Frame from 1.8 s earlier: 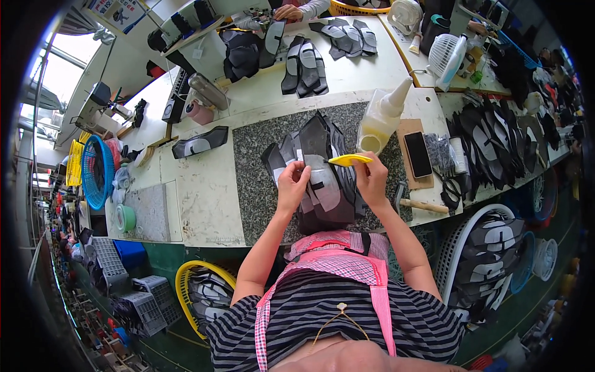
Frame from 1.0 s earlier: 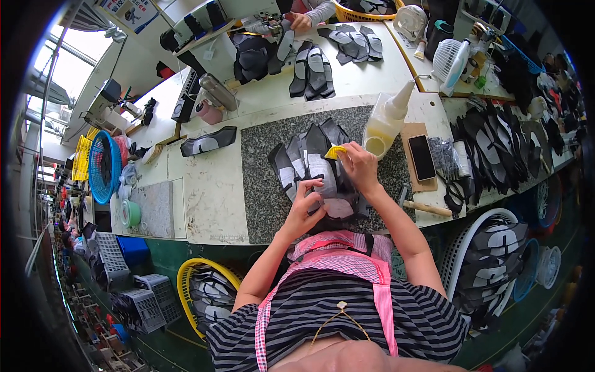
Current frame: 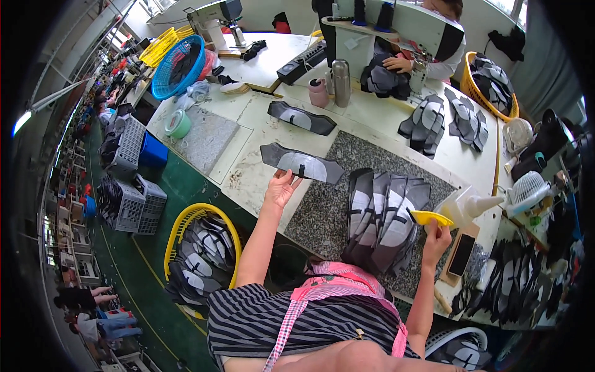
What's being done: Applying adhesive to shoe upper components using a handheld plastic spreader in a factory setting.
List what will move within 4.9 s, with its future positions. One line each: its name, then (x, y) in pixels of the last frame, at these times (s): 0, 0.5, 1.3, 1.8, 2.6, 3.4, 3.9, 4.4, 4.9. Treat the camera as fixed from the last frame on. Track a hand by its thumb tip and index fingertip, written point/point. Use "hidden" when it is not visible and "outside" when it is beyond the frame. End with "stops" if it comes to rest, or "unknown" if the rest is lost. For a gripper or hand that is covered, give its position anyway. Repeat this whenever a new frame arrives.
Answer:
yellow plastic spreader: (431, 219) (453, 238) (448, 227) (427, 211) (432, 211) (444, 234) (406, 246) (411, 261) (400, 267)
black and grey shoe upper piece: (302, 165) (299, 121) stops
black and grey shoe upper piece: (398, 228) (398, 228) (398, 228) (394, 225) (396, 222) (399, 220) (399, 221) (400, 216) (401, 215)
left hand: (291, 169)/(287, 163) (285, 126)/(279, 120) (392, 200)/(393, 191) (396, 215)/(391, 199) (394, 213)/(389, 205) (394, 199)/(392, 198) (394, 200)/(391, 198) (394, 189)/(391, 187) (391, 187)/(387, 184)
right hand: (436, 220)/(434, 221) (457, 240)/(452, 242) (451, 231)/(453, 231) (430, 213)/(429, 219) (434, 213)/(432, 218) (446, 236)/(445, 235) (413, 244)/(413, 244) (413, 262)/(413, 257) (403, 271)/(404, 266)

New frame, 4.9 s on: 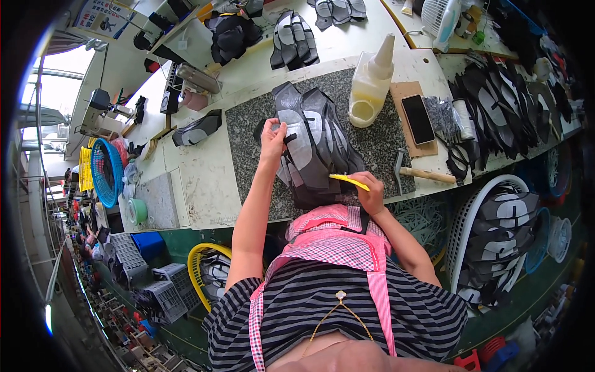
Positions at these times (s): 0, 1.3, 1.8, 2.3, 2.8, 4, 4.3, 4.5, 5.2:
yellow plastic spreader: (350, 180) (326, 122) (363, 111) (390, 123) (369, 110) (325, 99) (341, 109) (336, 129) (346, 127)
black and grey shoe upper piece: (298, 139) (293, 144) (202, 146) (205, 145) (196, 138) stops
left hand: (284, 121)/(281, 122) (281, 138)/(283, 139) (191, 156)/(190, 154) (195, 151)/(194, 151) (284, 119)/(283, 115) (309, 131)/(304, 127) (307, 130)/(305, 126) (301, 123)/(303, 126) (304, 121)/(301, 122)
right hand: (357, 181)/(353, 177) (332, 117)/(340, 122) (369, 111)/(367, 116) (397, 124)/(395, 133) (377, 112)/(379, 111) (333, 99)/(333, 97) (343, 107)/(347, 110) (341, 129)/(345, 131) (355, 121)/(353, 124)

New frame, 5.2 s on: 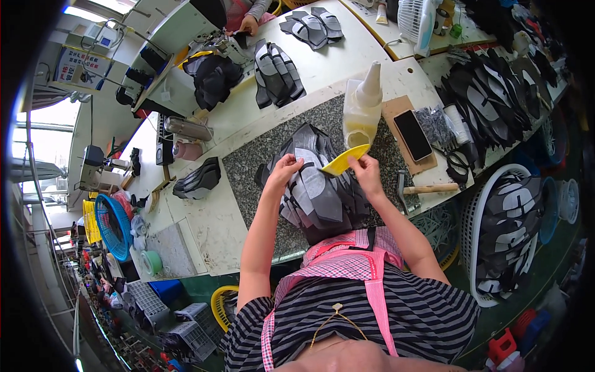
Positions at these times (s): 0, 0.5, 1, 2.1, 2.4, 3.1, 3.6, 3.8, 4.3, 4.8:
yellow plastic spreader: (346, 160) (363, 185) (357, 204) (319, 153) (353, 143) (324, 166) (392, 135) (408, 139) (383, 140) (346, 143)
black and grey shoe upper piece: (312, 175) (311, 177) (311, 178) (318, 173) (311, 174) (263, 219) (200, 210) (199, 201) (200, 194) (200, 194)
left hand: (303, 159)/(301, 160) (301, 159)/(300, 159) (300, 157)/(299, 159) (291, 144)/(304, 157) (306, 156)/(305, 162) (262, 218)/(265, 204) (206, 213)/(202, 212) (203, 204)/(199, 205) (198, 208)/(188, 216) (301, 182)/(287, 173)
right hand: (353, 153)/(352, 155) (365, 186)/(364, 185) (363, 204)/(361, 202) (325, 152)/(326, 151) (358, 142)/(359, 144) (330, 163)/(334, 164) (399, 135)/(395, 139) (414, 139)/(410, 143) (387, 142)/(388, 145) (349, 142)/(349, 144)

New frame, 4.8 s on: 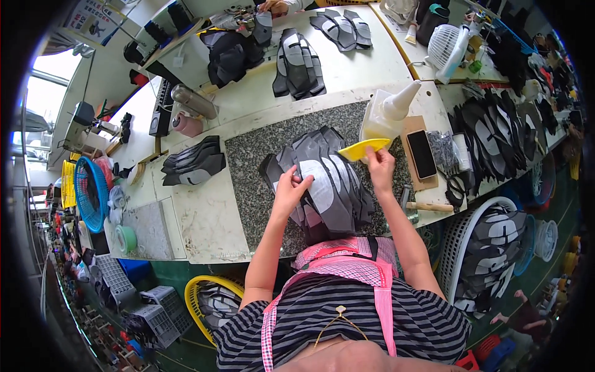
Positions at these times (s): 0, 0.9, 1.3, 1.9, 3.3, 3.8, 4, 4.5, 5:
yellow plastic spreader: (363, 149) (344, 157) (381, 174) (344, 171) (318, 187) (345, 162) (345, 161) (364, 154) (399, 152)
black and grey shoe upper piece: (318, 186) (319, 186) (319, 188) (321, 185) (317, 187) (315, 189) (309, 201) (226, 221) (196, 185)
left hand: (311, 179)/(295, 167) (310, 183)/(299, 172) (308, 175)/(300, 171) (307, 170)/(305, 165) (282, 152)/(299, 162) (306, 179)/(306, 176) (313, 214)/(309, 203) (237, 218)/(238, 212) (192, 189)/(193, 191)
right hand: (367, 149)/(365, 150) (347, 151)/(346, 153) (385, 175)/(383, 171) (354, 164)/(353, 165) (329, 179)/(324, 178) (349, 159)/(357, 164) (350, 159)/(359, 165) (369, 153)/(367, 153) (404, 150)/(402, 155)

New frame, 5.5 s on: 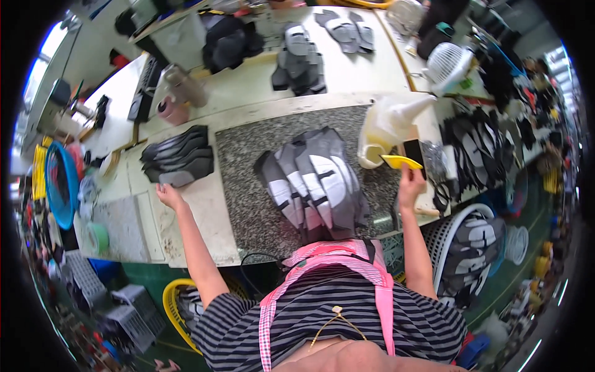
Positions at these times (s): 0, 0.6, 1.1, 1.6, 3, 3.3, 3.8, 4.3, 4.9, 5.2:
yellow plastic spreader: (401, 162) (337, 150) (336, 138) (359, 184) (360, 206) (361, 208) (366, 215) (365, 186) (352, 156) (359, 161)
black and grey shoe upper piece: (329, 180) (328, 185) (326, 185) (322, 187) (321, 181) (321, 182) (319, 182) (319, 181) (325, 181) (323, 193)
left hand: (164, 187)/(161, 185) (321, 178)/(304, 167) (317, 183)/(304, 168) (316, 180)/(301, 167) (318, 170)/(316, 162) (317, 170)/(316, 168) (314, 162)/(314, 161) (312, 158)/(314, 160) (315, 153)/(319, 159) (319, 192)/(318, 189)
right hand: (402, 163)/(401, 164) (346, 148)/(347, 148) (340, 138)/(342, 139) (364, 185)/(362, 182) (366, 203)/(364, 202) (366, 207)/(364, 205) (372, 213)/(370, 211) (366, 190)/(365, 188) (360, 153)/(363, 158) (364, 161)/(363, 162)

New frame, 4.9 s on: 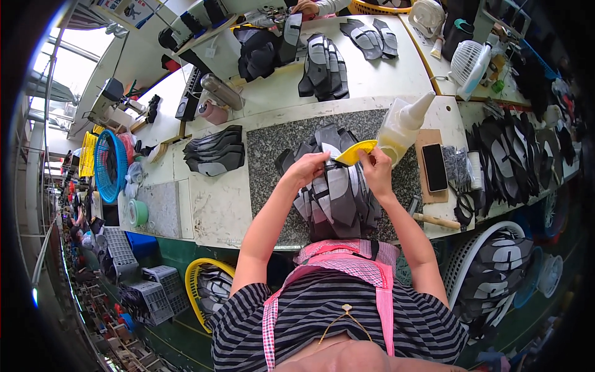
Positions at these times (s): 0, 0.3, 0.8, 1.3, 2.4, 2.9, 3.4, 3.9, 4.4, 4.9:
yellow plastic spreader: (356, 153) (363, 158) (346, 171) (395, 155) (396, 148) (387, 149) (347, 140) (338, 161) (364, 211) (400, 162)
black and grey shoe upper piece: (336, 177) (326, 185) (328, 208) (224, 183) (214, 172) stops
black and grey shoe upper piece: hidden hidden hidden (340, 188) (336, 182) (335, 189) (332, 196) (331, 200) (328, 196) (327, 194)
left hand: (327, 151)/(332, 156) (322, 184)/(324, 182) (322, 221)/(324, 216) (211, 189)/(210, 188) (326, 175)/(317, 168) (328, 180)/(315, 177) (326, 187)/(314, 179) (322, 187)/(313, 179) (320, 185)/(314, 179) (316, 183)/(312, 179)
right hand: (364, 149)/(368, 155) (367, 158)/(368, 159) (353, 169)/(357, 171) (401, 154)/(397, 158) (402, 152)/(399, 151) (396, 150)/(395, 158) (349, 141)/(352, 142) (344, 160)/(345, 158) (372, 204)/(368, 201) (401, 161)/(400, 162)

